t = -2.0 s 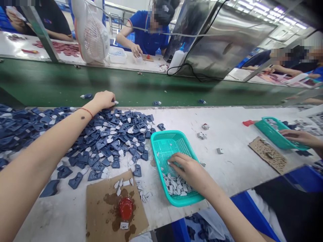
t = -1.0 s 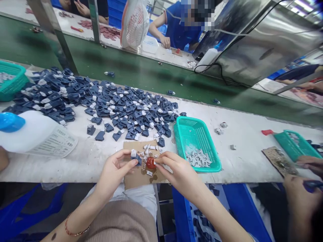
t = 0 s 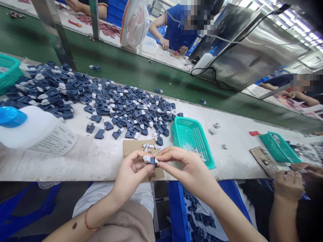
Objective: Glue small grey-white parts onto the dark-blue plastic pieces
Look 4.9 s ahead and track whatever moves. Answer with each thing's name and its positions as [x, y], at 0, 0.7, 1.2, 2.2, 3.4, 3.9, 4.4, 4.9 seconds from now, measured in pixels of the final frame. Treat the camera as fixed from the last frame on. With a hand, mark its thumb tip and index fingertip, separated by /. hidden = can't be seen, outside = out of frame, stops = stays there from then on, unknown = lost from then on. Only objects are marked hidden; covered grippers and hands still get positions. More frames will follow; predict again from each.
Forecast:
dark-blue plastic piece with white tip: [151, 160] [152, 158] [150, 122] [89, 68] [89, 68] [89, 68] [89, 68] hidden
dark-blue plastic piece with white tip: [159, 90] [159, 90] [159, 90] [159, 90] [162, 55] [141, 132] [138, 159] [150, 160]
small grey-white part: [156, 161] [154, 158] [156, 123] hidden hidden hidden hidden hidden
small grey-white part: hidden hidden hidden hidden [186, 141] [172, 151] [154, 160] [158, 157]
left hand: [157, 164]/[151, 160] [159, 162]/[152, 160] [157, 126]/[153, 121] unknown
right hand: [158, 162]/[155, 162] [157, 153]/[150, 162] [196, 142]/[189, 140] [195, 144]/[189, 142] [188, 141]/[185, 140] [176, 151]/[174, 152] [157, 160]/[155, 163] [160, 158]/[158, 159]

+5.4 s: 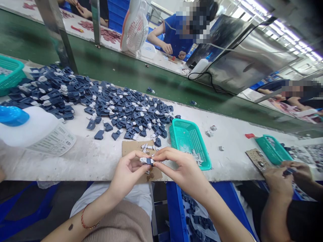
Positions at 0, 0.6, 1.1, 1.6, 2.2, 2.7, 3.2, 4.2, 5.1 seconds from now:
dark-blue plastic piece with white tip: [147, 161] [146, 160] [140, 136] [121, 80] [92, 74] [92, 74] [92, 74] [92, 74] hidden
dark-blue plastic piece with white tip: [150, 90] [150, 90] [150, 90] [150, 90] [150, 76] [197, 60] [140, 135] [153, 158] [150, 158]
small grey-white part: hidden hidden hidden hidden hidden [184, 144] [158, 158] [158, 156] [153, 159]
left hand: [152, 165]/[149, 160] [152, 162]/[150, 159] [151, 137]/[154, 133] [129, 77]/[128, 75] [130, 86]/[130, 82] [150, 75]/[146, 71] [140, 136]/[136, 131] [158, 161]/[151, 158] [159, 161]/[153, 160]
right hand: [155, 162]/[153, 163] [152, 152]/[144, 152] [178, 145]/[170, 144] [186, 151]/[182, 153] [188, 141]/[185, 143] [186, 145]/[183, 145] [162, 159]/[159, 160] [158, 158]/[156, 156] [155, 150]/[149, 151]

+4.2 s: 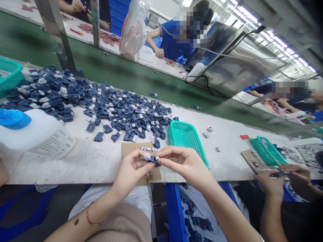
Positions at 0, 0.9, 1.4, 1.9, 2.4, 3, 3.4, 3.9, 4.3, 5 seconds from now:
dark-blue plastic piece with white tip: [152, 159] [151, 159] [161, 117] [143, 76] [139, 73] [139, 73] [139, 73] [139, 73] hidden hidden
dark-blue plastic piece with white tip: [153, 95] [153, 95] [153, 95] [153, 95] [166, 76] hidden hidden hidden hidden hidden
dark-blue plastic piece with white tip: [196, 107] [196, 107] [196, 107] [196, 107] [196, 107] [196, 107] [196, 92] [257, 71] [236, 87] [141, 163]
small grey-white part: [157, 158] [153, 160] [151, 124] hidden hidden hidden hidden hidden hidden hidden
left hand: [158, 163]/[151, 159] [159, 163]/[153, 162] [151, 126]/[154, 120] [130, 78]/[126, 78] [136, 90]/[135, 88] [169, 97]/[166, 98] [174, 100]/[174, 97] [184, 83]/[182, 83] [185, 101]/[182, 95] [140, 161]/[137, 157]
right hand: [158, 159]/[156, 157] [155, 151]/[148, 153] [180, 139]/[163, 137] [196, 149]/[189, 147] [187, 152]/[185, 154] [186, 151]/[182, 153] [188, 149]/[183, 149] [188, 148]/[182, 147] [185, 148]/[180, 147] [182, 145]/[181, 145]

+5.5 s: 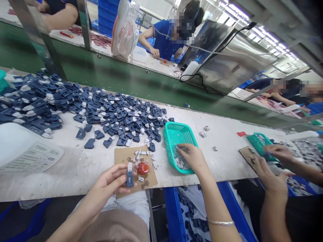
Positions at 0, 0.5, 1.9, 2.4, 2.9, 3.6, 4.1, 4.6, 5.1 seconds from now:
dark-blue plastic piece with white tip: [130, 175] [127, 177] [133, 171] [136, 173] [137, 177] [144, 182] [150, 177] [140, 143] [120, 89]
small grey-white part: hidden [175, 149] [148, 165] [144, 172] [143, 177] [150, 184] [157, 179] [154, 139] hidden
left hand: [131, 172]/[132, 167] [130, 175]/[130, 169] [138, 174]/[136, 170] [141, 176]/[138, 171] [141, 180]/[139, 175] [144, 183]/[142, 177] [152, 178]/[152, 172] [154, 142]/[156, 136] [127, 86]/[128, 85]
right hand: [179, 148]/[176, 146] [177, 150]/[176, 149] [149, 166]/[149, 165] [145, 174]/[143, 174] [146, 179]/[143, 182] [155, 172]/[141, 166] [160, 165]/[141, 159] [181, 151]/[173, 147] [179, 150]/[173, 149]

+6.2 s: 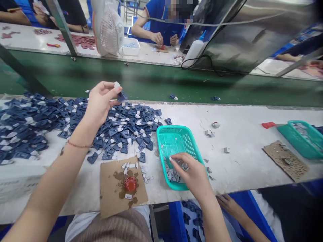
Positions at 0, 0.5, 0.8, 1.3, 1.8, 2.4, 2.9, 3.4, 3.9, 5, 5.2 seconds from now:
dark-blue plastic piece with white tip: [120, 93] [103, 178] [97, 185] [100, 190] [104, 194] [96, 202] [90, 210] [95, 205] [99, 143] hidden hidden
dark-blue plastic piece with white tip: [174, 97] [174, 97] [174, 97] [174, 97] [174, 97] [174, 97] [174, 97] [174, 97] [174, 97] [112, 88] [112, 85]
small grey-white part: [171, 159] [127, 184] [122, 185] [125, 185] [122, 187] [107, 200] [108, 206] [110, 199] hidden hidden hidden
left hand: [122, 90]/[118, 88] [102, 176]/[106, 169] [96, 185]/[102, 176] [102, 191]/[104, 183] [108, 196]/[109, 187] [108, 203]/[105, 195] [106, 206]/[105, 198] [113, 201]/[112, 196] [109, 141]/[113, 136] [115, 91]/[114, 90] [113, 84]/[112, 85]
right hand: [172, 161]/[170, 160] [130, 186]/[127, 187] [124, 187]/[123, 189] [128, 187]/[126, 188] [124, 189]/[125, 189] [108, 203]/[108, 200] [108, 202]/[107, 197] [112, 189]/[105, 185] [181, 162]/[175, 157] [178, 155]/[174, 158] [176, 155]/[173, 154]

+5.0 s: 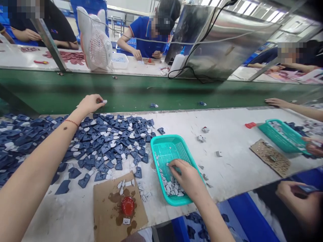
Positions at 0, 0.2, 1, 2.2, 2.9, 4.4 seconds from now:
dark-blue plastic piece with white tip: [102, 101] [100, 100] [96, 217] [105, 223] [100, 233] hidden
small grey-white part: [168, 165] [168, 165] [121, 211] [105, 230] [100, 237] hidden
left hand: [105, 105]/[104, 104] [101, 100]/[102, 100] [96, 222]/[96, 211] [106, 233]/[101, 227] [103, 240]/[97, 235] [92, 108]/[95, 103]
right hand: [173, 166]/[170, 169] [171, 166]/[168, 165] [125, 213]/[121, 214] [108, 233]/[105, 233] [103, 225]/[98, 213] [166, 161]/[162, 163]

